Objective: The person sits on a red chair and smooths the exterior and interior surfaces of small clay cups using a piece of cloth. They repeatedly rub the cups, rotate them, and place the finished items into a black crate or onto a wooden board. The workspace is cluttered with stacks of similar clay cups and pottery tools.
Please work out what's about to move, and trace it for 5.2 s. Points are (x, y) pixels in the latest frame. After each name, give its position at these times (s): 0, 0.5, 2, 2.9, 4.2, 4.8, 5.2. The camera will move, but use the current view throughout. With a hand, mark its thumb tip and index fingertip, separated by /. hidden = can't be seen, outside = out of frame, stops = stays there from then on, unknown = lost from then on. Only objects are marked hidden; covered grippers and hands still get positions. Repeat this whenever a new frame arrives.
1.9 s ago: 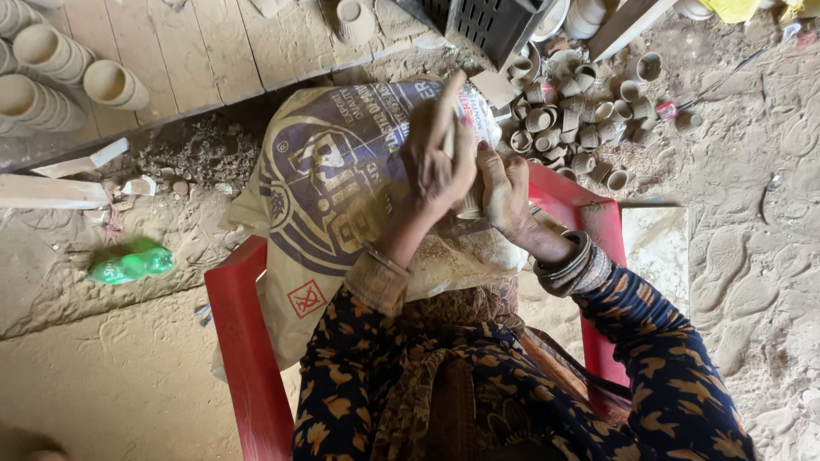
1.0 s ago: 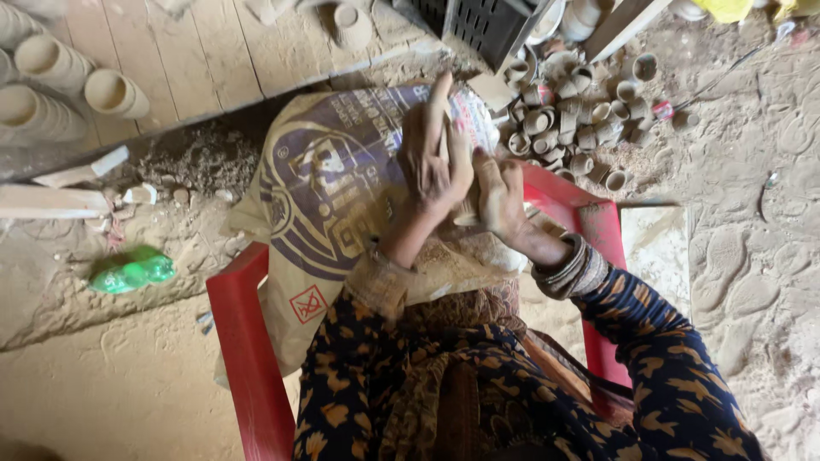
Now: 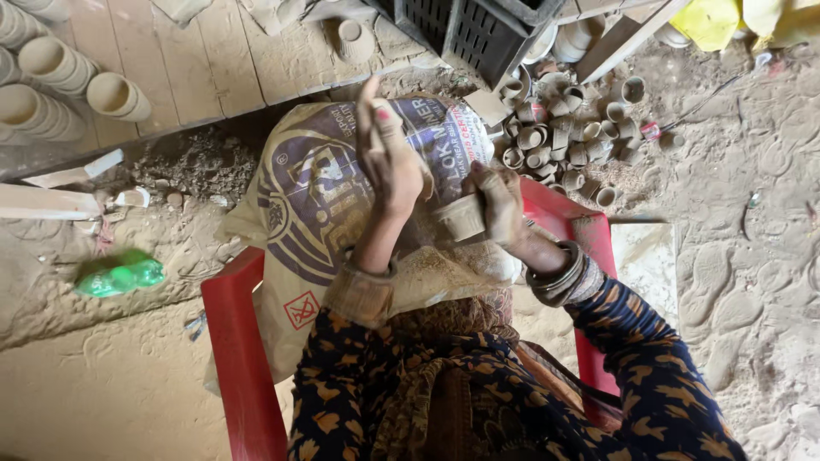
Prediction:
small clay cup: (463, 218) (446, 192) (491, 181) (472, 198) hidden hidden (453, 207)
beige cloth piece: (407, 156) (417, 190) (449, 193) (445, 211) hidden hidden (448, 231)
left hand: (376, 115)/(374, 79) (385, 151)/(402, 115) (451, 155)/(441, 106) (420, 180)/(448, 155) (509, 284)/(532, 262) (490, 254)/(498, 205) (432, 162)/(459, 147)
right hand: (483, 170)/(473, 195) (466, 186)/(457, 180) (518, 140)/(496, 151) (513, 142)/(491, 159) (488, 222)/(481, 226) (476, 222)/(470, 219) (455, 197)/(451, 184)

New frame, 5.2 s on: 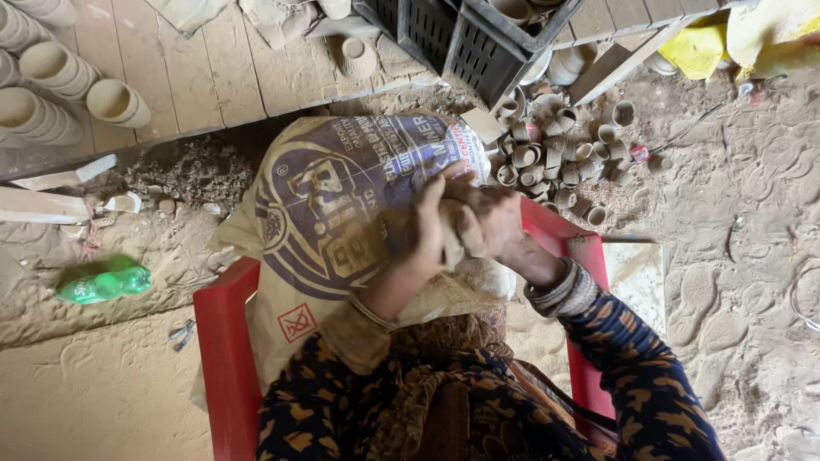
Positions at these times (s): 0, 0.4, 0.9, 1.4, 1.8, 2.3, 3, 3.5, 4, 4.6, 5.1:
small clay cup: (456, 220) (455, 224) (454, 230) (452, 235) (446, 238) (437, 241) (433, 256) hidden hidden (440, 236) (438, 251)
beige cloth piece: (451, 243) (450, 246) (448, 249) (447, 253) (438, 257) (427, 262) (420, 264) hidden hidden (437, 253) (441, 258)
left hand: (437, 176)/(464, 162) (492, 266)/(507, 243) (446, 207)/(441, 171) (433, 189)/(458, 176) (511, 282)/(530, 239) (439, 192)/(465, 176) (436, 194)/(454, 169) (466, 242)/(474, 206) (489, 250)/(492, 221) (462, 200)/(461, 165) (454, 215)/(478, 186)
right hand: (458, 210)/(454, 197) (482, 244)/(472, 240) (455, 227)/(451, 216) (438, 228)/(439, 208) (483, 242)/(477, 233) (434, 241)/(436, 212) (441, 255)/(439, 231) (449, 237)/(449, 228) (456, 230)/(449, 225) (444, 229)/(443, 227) (438, 258)/(442, 259)

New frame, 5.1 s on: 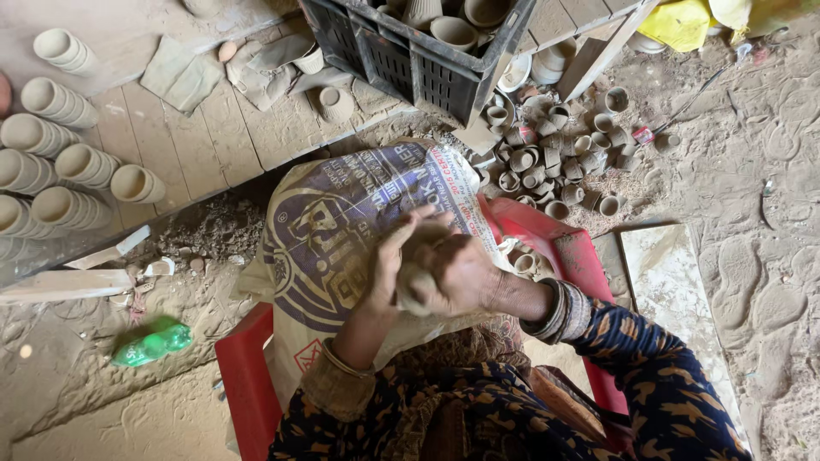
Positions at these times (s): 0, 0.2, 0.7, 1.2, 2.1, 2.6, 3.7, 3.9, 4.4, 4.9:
small clay cup: (419, 279) (427, 269) (451, 233) (453, 229) (453, 227) (450, 215) (457, 219) (453, 242) (465, 225) (455, 231)
beige cloth piece: (413, 288) (420, 284) (432, 272) (446, 259) (447, 252) (426, 238) (437, 244) (427, 265) (448, 258) (415, 233)
left hand: (417, 246)/(439, 215) (411, 234)/(432, 205) (461, 258)/(447, 231) (449, 256)/(449, 239) (462, 260)/(468, 251) (447, 245)/(457, 235) (453, 251)/(457, 242) (446, 263)/(446, 256) (458, 269)/(462, 264) (462, 263)/(459, 237)
right hand: (417, 287)/(426, 286) (423, 273)/(417, 274) (458, 199)/(440, 207) (454, 207)/(441, 201) (443, 220)/(449, 208) (449, 212)/(441, 203) (460, 215)/(447, 211) (439, 238)/(441, 223) (480, 214)/(452, 206) (449, 211)/(442, 209)

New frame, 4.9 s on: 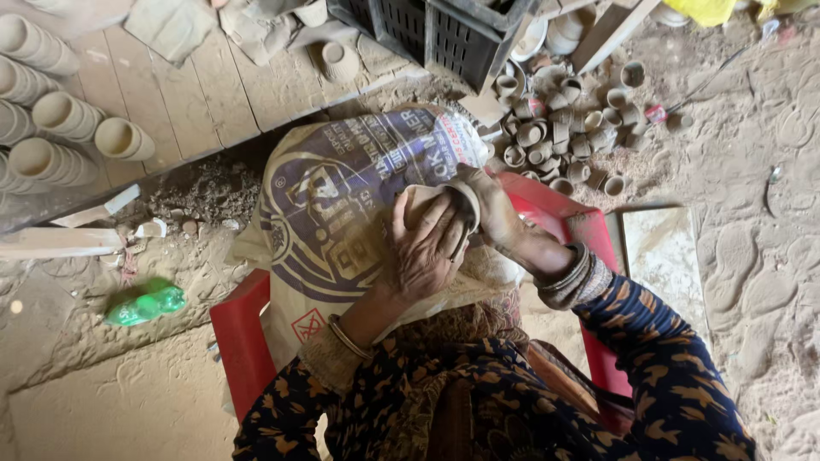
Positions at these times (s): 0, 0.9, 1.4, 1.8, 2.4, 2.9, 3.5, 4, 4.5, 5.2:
small clay cup: (464, 205) (456, 215) (451, 211) (461, 222) (454, 214) (479, 205) (477, 208) (464, 223) (460, 211) (457, 226)
beige cloth piece: (425, 205) hidden hidden hidden (438, 216) (423, 218) (453, 242) hidden hidden (449, 249)
left hand: (473, 237)/(472, 210) (460, 217)/(462, 210) (457, 219)/(460, 225) (464, 230)/(461, 225) (455, 213)/(456, 221) (432, 209)/(434, 204) (455, 238)/(448, 221) (466, 241)/(464, 230) (463, 225)/(456, 221) (453, 233)/(453, 229)
right hand: (459, 184)/(452, 181) (449, 205)/(441, 187) (447, 189)/(442, 203) (452, 205)/(445, 209) (454, 182)/(441, 202) (487, 162)/(458, 181) (482, 165)/(453, 183) (456, 207)/(449, 197) (464, 191)/(452, 198) (447, 206)/(441, 208)

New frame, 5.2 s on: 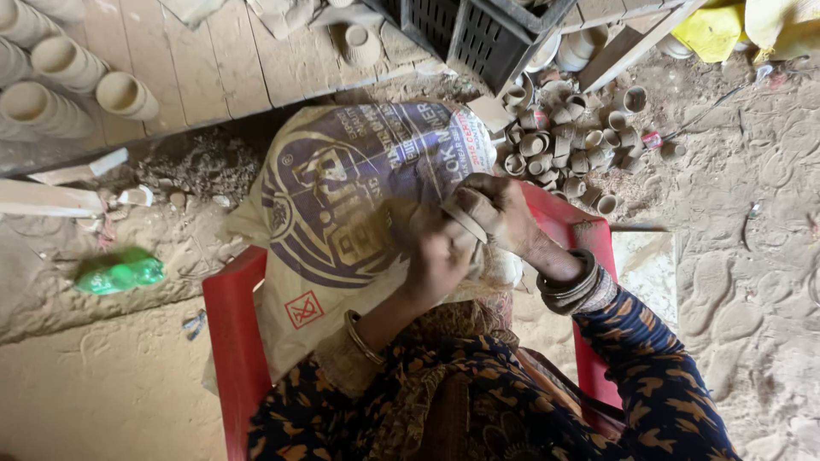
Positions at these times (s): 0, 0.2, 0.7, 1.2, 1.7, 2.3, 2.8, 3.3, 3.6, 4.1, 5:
small clay cup: (468, 218) (472, 205) (497, 189) (488, 194) (444, 188) (435, 204) (502, 191) (478, 191) (484, 192) (474, 191) (490, 196)
beige cloth piece: (461, 239) (448, 231) (409, 206) (390, 205) (398, 207) (406, 217) (383, 202) (396, 202) (389, 211) (411, 205) (404, 202)
left hand: (467, 223)/(467, 220) (479, 209)/(473, 196) (402, 210)/(412, 199) (385, 210)/(383, 182) (361, 216)/(393, 180) (391, 200)/(419, 179) (360, 210)/(376, 182) (392, 219)/(398, 191) (364, 219)/(384, 200) (407, 224)/(411, 206) (403, 202)/(410, 174)
right hand: (461, 197)/(452, 199) (475, 180)/(457, 185) (514, 154)/(479, 165) (509, 156)/(465, 177) (440, 221)/(442, 200) (444, 225)/(438, 198) (513, 143)/(471, 171) (507, 151)/(466, 162) (508, 143)/(463, 165) (498, 150)/(459, 172) (513, 165)/(473, 180)

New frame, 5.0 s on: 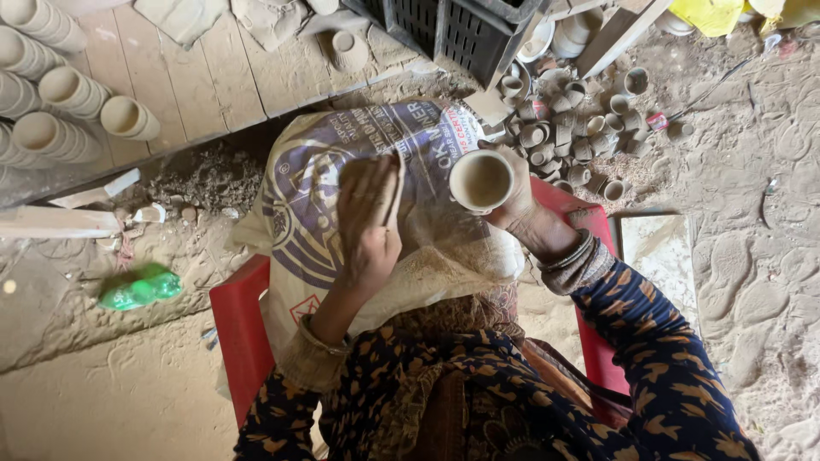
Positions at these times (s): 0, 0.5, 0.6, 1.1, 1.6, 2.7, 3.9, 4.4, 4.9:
small clay cup: (482, 181) hidden hidden hidden (441, 198) (448, 207) (434, 192) (446, 165) (462, 162)
beige cloth piece: (391, 190) hidden hidden hidden (437, 225) (436, 221) (418, 190) (392, 178) (380, 180)
left hand: (390, 189)/(394, 161) (487, 266)/(508, 233) (493, 254)/(511, 217) (469, 213)/(470, 165) (435, 173)/(448, 148) (439, 163)/(453, 146) (383, 168)/(398, 145) (375, 176)/(397, 151) (349, 173)/(364, 142)
right hand: (503, 148)/(465, 165) (482, 169)/(476, 180) (447, 172)/(448, 177) (458, 174)/(467, 165) (446, 206)/(446, 178) (446, 216)/(441, 202) (441, 217)/(429, 194) (438, 192)/(437, 144) (496, 141)/(461, 131)

